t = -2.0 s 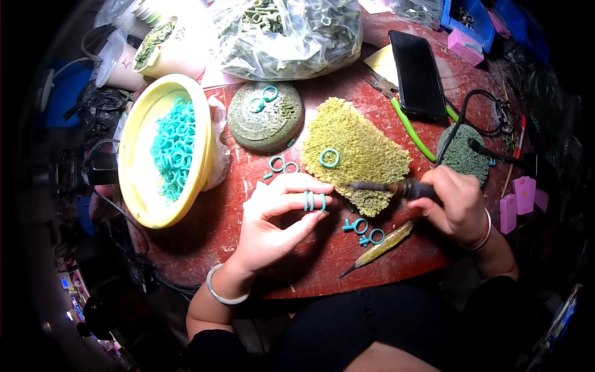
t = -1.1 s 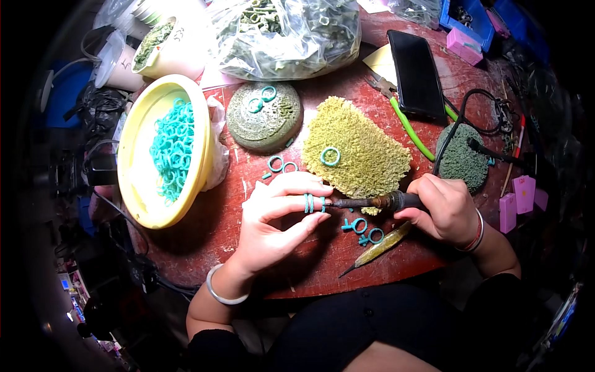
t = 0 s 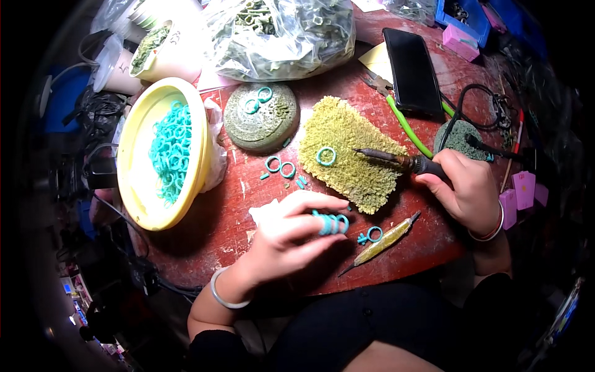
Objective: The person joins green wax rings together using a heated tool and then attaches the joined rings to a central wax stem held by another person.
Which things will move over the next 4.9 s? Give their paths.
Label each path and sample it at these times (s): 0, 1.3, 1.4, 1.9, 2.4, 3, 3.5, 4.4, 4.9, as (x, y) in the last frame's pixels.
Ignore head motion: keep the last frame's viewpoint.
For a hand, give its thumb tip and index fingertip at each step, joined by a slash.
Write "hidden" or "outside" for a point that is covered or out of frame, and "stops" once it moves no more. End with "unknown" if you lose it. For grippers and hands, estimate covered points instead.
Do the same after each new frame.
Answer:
black soldering iron: (405, 162) (383, 200) (383, 200) (401, 170) (383, 202) (381, 204) (409, 167) (382, 204) (385, 203)
stack of teal wax rings: (326, 223) (307, 204) stops
teal wax ring: (342, 224) (322, 204) stops
left hand: (332, 235)/(337, 224) (319, 220)/(322, 208) unknown
right hand: (420, 179)/(437, 168) (396, 215)/(413, 194) (395, 215)/(412, 195) (411, 192)/(429, 176) (397, 216)/(412, 196) (395, 217)/(412, 198) (416, 186)/(438, 172) (397, 218)/(413, 198) (399, 216)/(416, 194)

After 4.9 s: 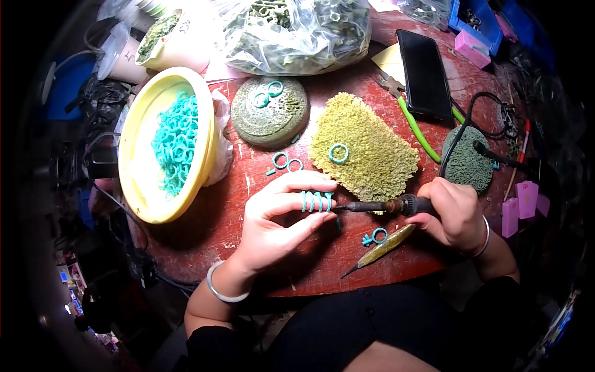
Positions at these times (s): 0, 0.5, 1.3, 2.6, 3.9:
black soldering iron: (390, 206) (388, 203) (431, 172) (392, 190) (414, 155)
stack of teal wax rings: (314, 201) (313, 196) (310, 189) (318, 191) hidden
teal wax ring: (329, 202) (327, 197) (324, 188) (331, 191) hidden
right hand: (404, 219)/(422, 198) (400, 220)/(417, 200) (429, 190)/(446, 179) (399, 208)/(414, 193) (420, 172)/(428, 170)

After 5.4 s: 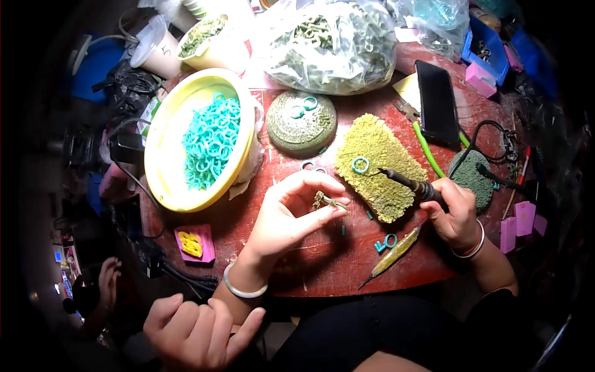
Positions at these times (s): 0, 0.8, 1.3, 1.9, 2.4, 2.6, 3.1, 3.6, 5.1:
black soldering iron: (416, 186) (412, 194) (409, 195) (408, 198) (406, 202) (407, 202) (405, 200) hidden (407, 202)
olive green branched wax piece: (327, 201) (324, 209) (324, 208) (328, 209) (331, 228) (330, 226) (328, 222) (330, 222) (308, 205)
left hand: (335, 212)/(338, 190) (326, 216)/(323, 201) (323, 213)/(323, 199) (328, 215)/(331, 200) (336, 239)/(336, 224) (332, 235)/(336, 221) (332, 237)/(337, 223) (333, 238)/(338, 224) (287, 207)/(332, 187)
right hand: (415, 205)/(429, 197) (412, 212)/(428, 202) (411, 212)/(427, 203) (410, 215)/(426, 205) stops

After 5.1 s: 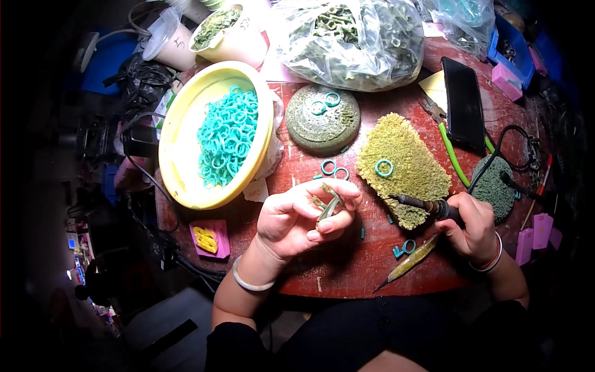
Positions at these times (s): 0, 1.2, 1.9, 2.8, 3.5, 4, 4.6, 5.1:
black soldering iron: (430, 206) (433, 206) (446, 195) (444, 193) (441, 198) (442, 196) (441, 198) (437, 201)
olive green branched wax piece: (328, 205) (350, 212) (352, 210) (345, 210) (350, 216) (358, 221) (360, 223) (357, 217)
left hand: (306, 208)/(354, 189) (348, 226)/(373, 204) (348, 226)/(376, 201) (342, 203)/(359, 198) (345, 207)/(359, 204) (357, 213)/(369, 206) (360, 218)/(371, 211) (353, 211)/(368, 196)
right hand: (431, 224)/(448, 212) (434, 223)/(450, 212) (442, 211)/(454, 204) (443, 210)/(454, 203) (441, 213)/(452, 205) stops

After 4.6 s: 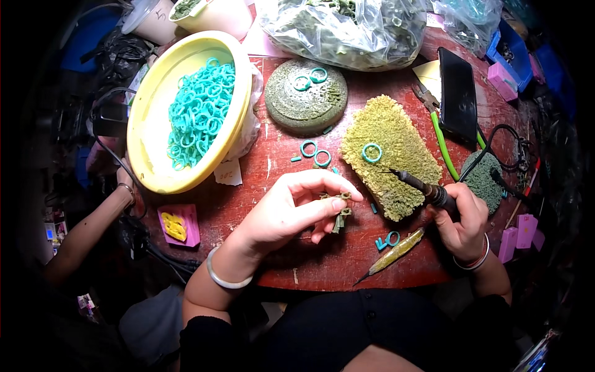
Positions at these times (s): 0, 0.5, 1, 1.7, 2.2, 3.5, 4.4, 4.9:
olive green branched wax piece: (341, 211) (338, 205) (331, 200) (333, 196) (333, 200) (322, 192) (341, 204) (338, 213)
left hand: (342, 206)/(354, 199) (334, 199)/(352, 182) (324, 181)/(340, 177) (327, 181)/(341, 179) (327, 186)/(344, 180) (308, 179)/(342, 180) (334, 190)/(346, 188) (334, 190)/(349, 189)

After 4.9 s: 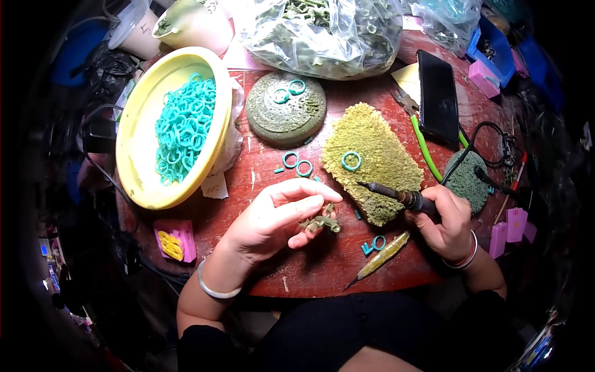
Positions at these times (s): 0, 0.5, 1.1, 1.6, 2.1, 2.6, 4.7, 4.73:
olive green branched wax piece: (323, 221) (314, 222) (321, 222) (325, 224) (328, 227) (335, 220) (327, 220) (327, 220)
left hand: (317, 199)/(332, 197) (312, 201)/(329, 201) (312, 205)/(334, 195) (318, 218)/(336, 200) (324, 222)/(340, 202) (327, 237)/(344, 194) (327, 236)/(338, 202) (327, 236)/(337, 201)

